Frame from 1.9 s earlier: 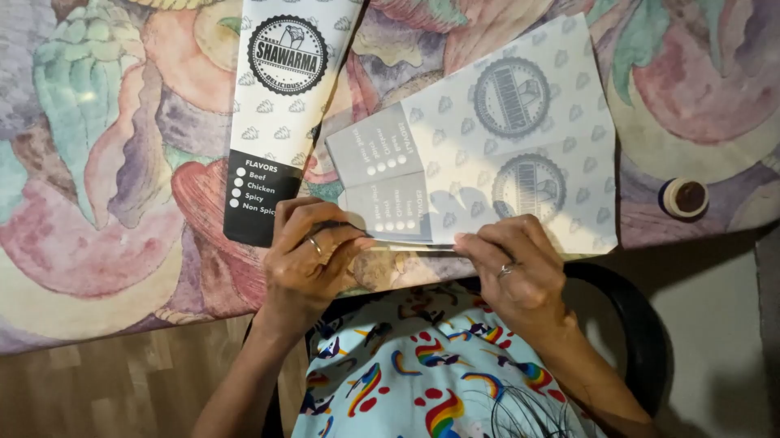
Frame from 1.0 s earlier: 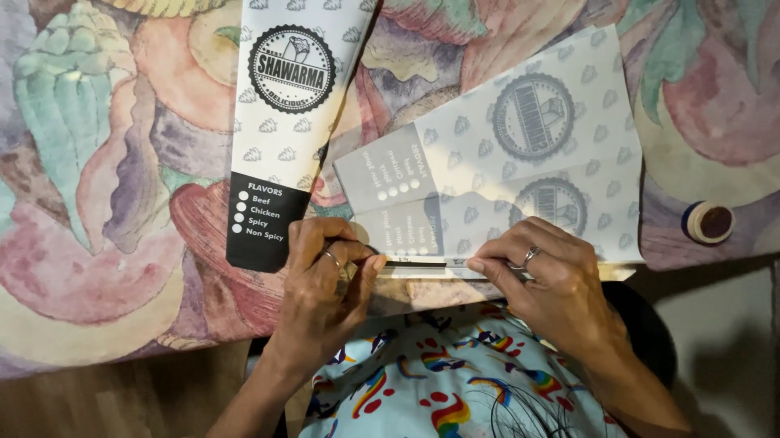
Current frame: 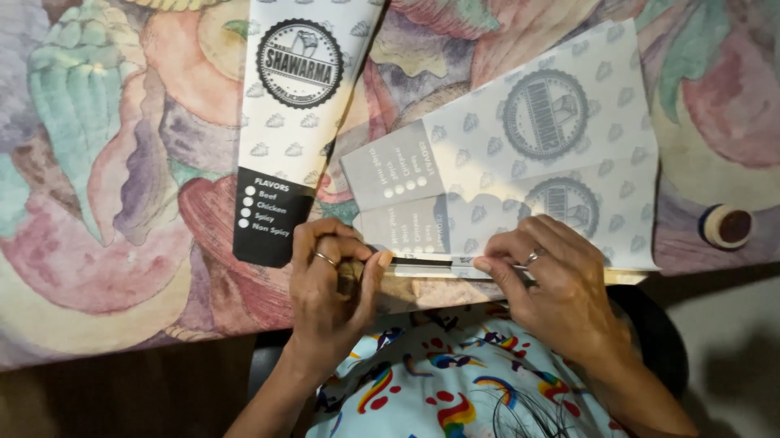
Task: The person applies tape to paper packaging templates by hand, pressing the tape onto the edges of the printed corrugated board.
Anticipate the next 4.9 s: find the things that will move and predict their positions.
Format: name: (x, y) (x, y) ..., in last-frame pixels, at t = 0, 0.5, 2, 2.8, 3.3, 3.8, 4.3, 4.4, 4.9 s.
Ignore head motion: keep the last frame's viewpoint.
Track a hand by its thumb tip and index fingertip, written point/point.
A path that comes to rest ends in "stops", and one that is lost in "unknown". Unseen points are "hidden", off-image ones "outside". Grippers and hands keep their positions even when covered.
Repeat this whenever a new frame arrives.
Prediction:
printed shawarma wrapper template sheet: (519, 180) (520, 181) (514, 181) (510, 189) stops
left hand: (382, 250)/(364, 255) (420, 271)/(392, 310) (402, 315)/(412, 282) (356, 283)/(351, 251) (340, 270)/(337, 231) (365, 261)/(349, 235) (361, 259)/(350, 225) (362, 260)/(351, 225) (340, 250)/(350, 214)
right hand: (475, 248)/(494, 259) (476, 250)/(489, 262) (473, 267)/(483, 265) (481, 272)/(479, 275) (482, 272)/(482, 275) (471, 278)/(475, 281) (446, 290)/(457, 277) (436, 286)/(445, 277) (446, 278)/(438, 276)

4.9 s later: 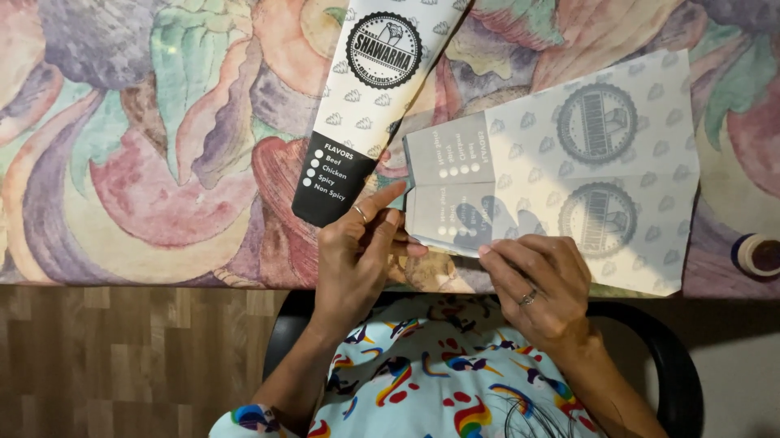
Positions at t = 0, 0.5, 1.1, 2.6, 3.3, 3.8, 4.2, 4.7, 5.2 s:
printed shawarma wrapper template sheet: (563, 179) (564, 178) (566, 181) (573, 180) (573, 177) (577, 177) (579, 180) (570, 182) (572, 181)
left hand: (395, 212)/(406, 184) (414, 227)/(408, 186) (449, 247)/(450, 244) (448, 228)/(430, 234) (442, 230)/(414, 239) (461, 261)/(471, 243) (459, 279)/(491, 252) (492, 313)/(520, 251) (489, 266)/(553, 251)
right hand: (487, 255)/(482, 249) (487, 252)/(480, 255) (487, 250)/(482, 253) (515, 241)/(520, 245) (517, 241)/(515, 247) (515, 242)/(521, 248) (566, 251)/(576, 264) (559, 251)/(572, 256) (553, 250)/(580, 264)

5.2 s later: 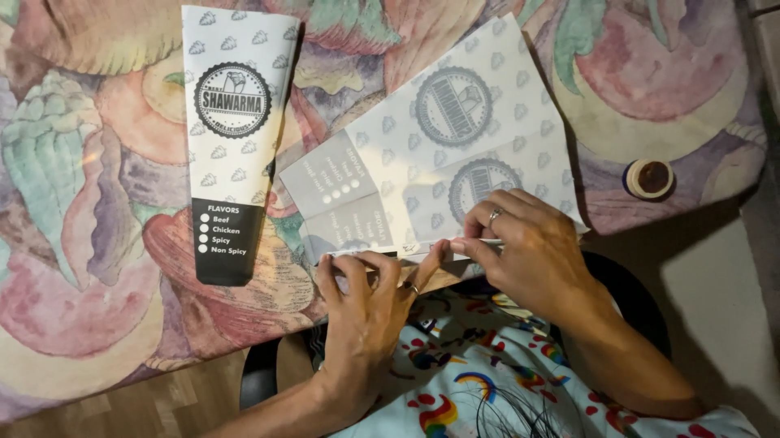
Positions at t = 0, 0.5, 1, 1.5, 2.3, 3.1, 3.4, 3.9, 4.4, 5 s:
small round cream-lidded jar: (650, 179) (650, 179) (650, 179) (650, 179) (650, 179) (520, 245) (535, 238) (493, 250) (505, 244) (573, 234)
left hand: (395, 274)/(442, 243) (342, 268)/(463, 250) (381, 266)/(467, 245) (365, 265)/(473, 246) (377, 263)/(473, 247) (373, 262)/(474, 239) (372, 259)/(475, 237) (395, 264)/(483, 242) (360, 259)/(480, 239) (369, 257)/(476, 236)
right hand: (453, 237)/(479, 244) (486, 238)/(498, 237) (488, 235)/(502, 240) (510, 232)/(524, 239) (563, 228)/(574, 222) (500, 262)/(507, 253) (520, 255)/(527, 252) (478, 268)/(484, 258) (490, 260)/(497, 251) (552, 248)/(564, 242)

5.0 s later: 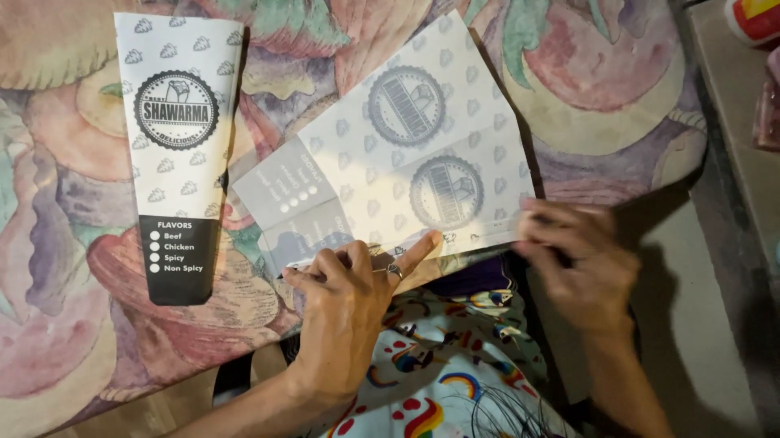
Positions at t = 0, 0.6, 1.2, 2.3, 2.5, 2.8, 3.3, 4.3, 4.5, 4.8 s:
printed shawarma wrapper template sheet: (402, 168) (402, 169) (399, 172) (384, 173) (381, 174) (377, 174) (380, 177) (373, 189) (379, 186) (366, 192)
small round cream-lidded jar: (531, 227) (523, 228) (460, 241) (388, 261) (403, 261) (359, 266) (344, 262) (263, 275) (362, 268) (259, 276)
left hand: (331, 265)/(437, 236) (332, 263)/(438, 233) (341, 267)/(438, 237) (326, 275)/(361, 246) (367, 302)/(346, 261) (362, 295)/(340, 257) (368, 307)/(349, 255) (268, 278)/(258, 269) (374, 277)/(369, 273) (267, 316)/(266, 283)
right hand: (513, 242)/(523, 236) (504, 237)/(515, 231) (445, 256)/(451, 242) (383, 275)/(378, 264) (392, 278)/(390, 266) (347, 283)/(347, 271) (361, 269)/(333, 217) (404, 261)/(400, 257) stops

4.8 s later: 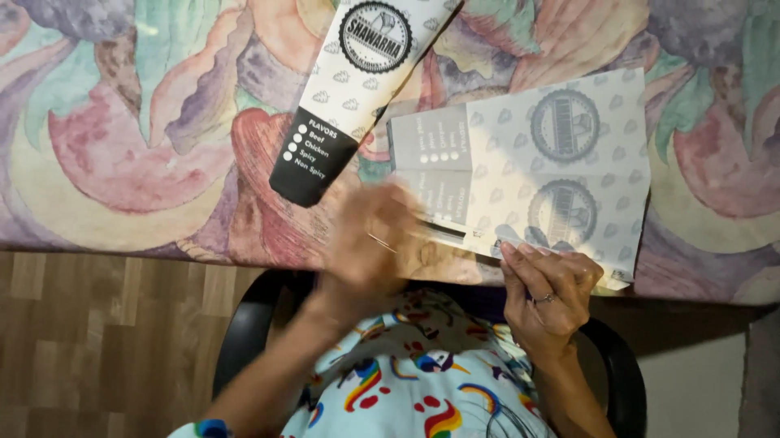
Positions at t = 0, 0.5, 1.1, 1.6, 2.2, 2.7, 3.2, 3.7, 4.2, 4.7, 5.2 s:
printed shawarma wrapper template sheet: (523, 173) (526, 174) (526, 173) (526, 173) (527, 172) (525, 164) (528, 157) (529, 165) (527, 177) (525, 202) (527, 197)
small round cream-lidded jar: (400, 200) (392, 201) (377, 195) (364, 190) (353, 188) stops
left hand: (398, 234)/(405, 208) (403, 216)/(398, 197) (446, 250)/(467, 241) (376, 206)/(375, 186) (488, 271)/(489, 259) (493, 271)/(491, 255) (496, 267)/(490, 224) (478, 258)/(488, 225) (487, 260)/(486, 227) (487, 267)/(482, 237) (435, 210)/(449, 202)
right hand: (502, 253)/(506, 250) (503, 254)/(505, 253) (503, 253)/(504, 246) (503, 254)/(508, 245) (514, 241)/(506, 240) (505, 234)/(507, 238) (508, 235)/(502, 228) (544, 74)/(543, 77) (578, 127)/(589, 122) (526, 237)/(524, 236) (530, 240)/(529, 238)

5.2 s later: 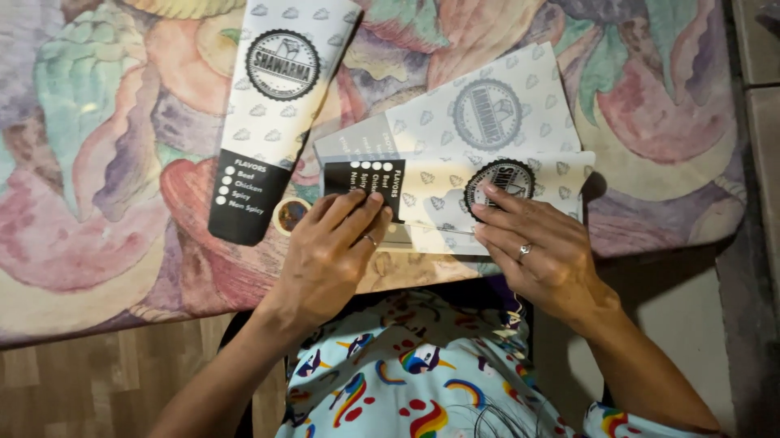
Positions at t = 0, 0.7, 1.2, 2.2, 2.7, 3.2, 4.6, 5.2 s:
printed shawarma wrapper template sheet: (461, 192) (464, 194) (466, 196) (465, 195) (463, 198) (464, 196) (461, 196) (477, 199)
left hand: (374, 224)/(387, 213) (382, 222)/(389, 216) (400, 217)/(376, 237) (408, 217)/(404, 216) (426, 234)/(423, 226) (427, 228)/(439, 217) (445, 248)/(452, 215) (438, 262)/(471, 246)
right hand: (475, 233)/(472, 232) (542, 244)/(532, 236) (538, 234)/(539, 232) (560, 247)/(560, 241) (555, 243)/(558, 242) (523, 239)/(521, 235) (479, 258)/(485, 232) (324, 240)/(304, 215)

